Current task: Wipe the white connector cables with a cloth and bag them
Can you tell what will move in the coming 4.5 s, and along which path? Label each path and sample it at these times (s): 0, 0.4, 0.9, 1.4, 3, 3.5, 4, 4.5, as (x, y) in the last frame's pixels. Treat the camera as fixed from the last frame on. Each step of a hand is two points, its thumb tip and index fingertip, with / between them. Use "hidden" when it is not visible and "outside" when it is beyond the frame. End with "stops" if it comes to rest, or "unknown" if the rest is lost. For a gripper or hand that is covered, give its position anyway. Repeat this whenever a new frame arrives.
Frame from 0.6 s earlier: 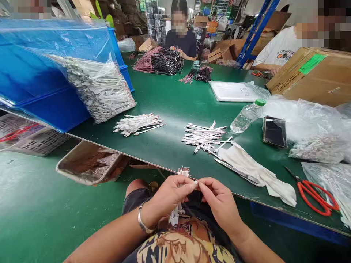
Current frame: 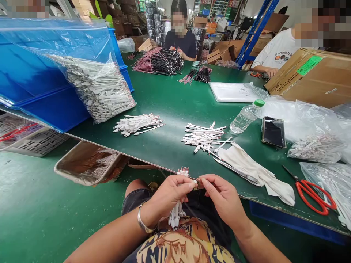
bundle of white connector cables: (179, 196) (178, 196) (178, 196) (178, 196) (180, 199) (178, 200) (184, 199) (187, 204)
red-handled scissors: (309, 191) (309, 191) (309, 191) (309, 191) hidden hidden hidden (222, 197)
left hand: (196, 184)/(197, 190) (195, 184)/(196, 190) (196, 185)/(196, 191) (196, 184)/(197, 191) (196, 184)/(199, 185) (196, 187)/(199, 189) (201, 186)/(204, 189) (198, 189)/(199, 197)

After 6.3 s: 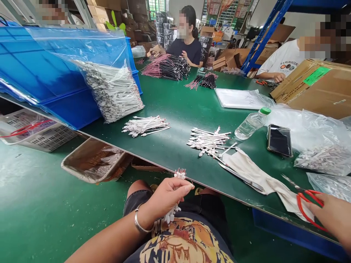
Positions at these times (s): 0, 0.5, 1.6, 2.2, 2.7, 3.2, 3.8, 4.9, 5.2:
bundle of white connector cables: (175, 197) (175, 199) (190, 193) (191, 193) (185, 196) (184, 200) (176, 189) stops
red-handled scissors: (266, 199) (306, 199) stops
left hand: (192, 187)/(195, 192) (194, 188)/(197, 192) (198, 177)/(203, 180) (184, 160)/(189, 158) (191, 192)/(195, 197) (194, 195)/(199, 194) (181, 178)/(185, 174) (176, 179)/(181, 172) (177, 178)/(182, 171)

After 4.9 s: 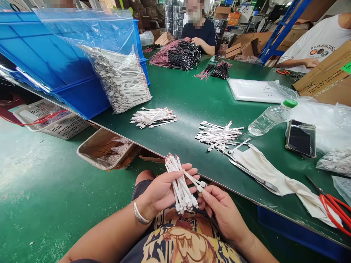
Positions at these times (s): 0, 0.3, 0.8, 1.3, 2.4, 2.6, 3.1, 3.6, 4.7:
bundle of white connector cables: (181, 186) (182, 184) (182, 183) (181, 181) (183, 179) (184, 180) (185, 179) (186, 178) (189, 174)
left hand: (184, 172)/(189, 166) (185, 171)/(190, 164) (185, 171)/(190, 164) (184, 169)/(189, 161) (185, 167)/(190, 159) (186, 167)/(191, 160) (186, 168)/(192, 160) (187, 167)/(193, 159) (188, 163)/(194, 156)
right hand: (203, 192)/(200, 201) (199, 197)/(199, 208) (201, 195)/(203, 203) (202, 188)/(201, 198) (200, 191)/(193, 200) (193, 196)/(190, 199) (198, 194)/(192, 190) (203, 188)/(196, 199) (194, 196)/(191, 194)

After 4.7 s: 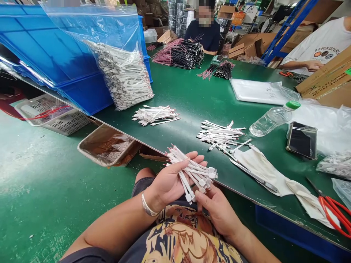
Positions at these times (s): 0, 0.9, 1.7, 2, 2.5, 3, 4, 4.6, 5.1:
bundle of white connector cables: (190, 172) (192, 170) (204, 177) (203, 174) (205, 177) (205, 178) (202, 179) stops
left hand: (189, 161)/(196, 154) (192, 155)/(198, 149) (202, 185)/(219, 181) (183, 176)/(186, 174) (199, 170)/(198, 186) (207, 175)/(203, 185) (204, 176)/(201, 180) (207, 181)/(203, 193) (208, 181)/(203, 191)
right hand: (194, 193)/(192, 192) (190, 204)/(200, 214) (195, 187)/(186, 193) (195, 184)/(186, 184) (194, 188)/(186, 192) (197, 189)/(189, 195) (203, 182)/(190, 193) (205, 184)/(189, 200) (202, 189)/(189, 203)

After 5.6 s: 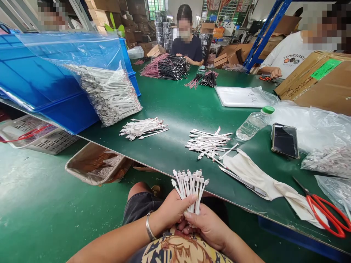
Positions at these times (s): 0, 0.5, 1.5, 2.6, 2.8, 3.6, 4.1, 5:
bundle of white connector cables: (191, 197) (191, 196) (190, 195) (149, 140) (143, 135) stops
bundle of white connector cables: (210, 140) (210, 140) (210, 140) (210, 140) (210, 140) (208, 130) (200, 114) (190, 146)
left hand: (197, 196)/(193, 207) (197, 195)/(194, 206) (198, 198)/(199, 203) (159, 145)/(155, 139) (174, 147)/(174, 134) (209, 137)/(205, 136) (202, 119)/(200, 124) (199, 144)/(203, 147)
right hand: (185, 213)/(179, 216) (185, 213)/(180, 215) (184, 208)/(181, 219) (222, 195)/(215, 187) (231, 180)/(229, 174) (204, 159)/(204, 144) (206, 157)/(205, 144) (189, 161)/(198, 135)

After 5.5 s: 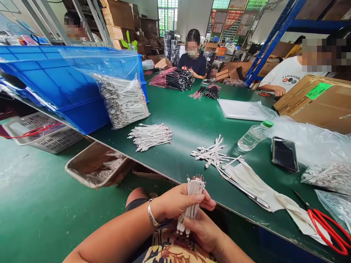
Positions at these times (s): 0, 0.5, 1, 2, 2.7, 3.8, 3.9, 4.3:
bundle of white connector cables: (191, 204) (193, 203) (193, 202) (193, 204) (191, 204) (191, 206) (190, 206) (189, 211)
left hand: (205, 198)/(212, 202) (196, 195)/(196, 204) (191, 193)/(187, 199) (193, 195)/(192, 196) (197, 198)/(194, 204) (198, 198)/(199, 200) (199, 197)/(203, 197) (196, 197)/(196, 195)
right hand: (186, 220)/(174, 210) (182, 216)/(177, 218) (186, 216)/(179, 214) (188, 211)/(179, 214) (187, 212)/(179, 218) (184, 228)/(179, 218) (183, 231)/(179, 222) (192, 239)/(186, 240)

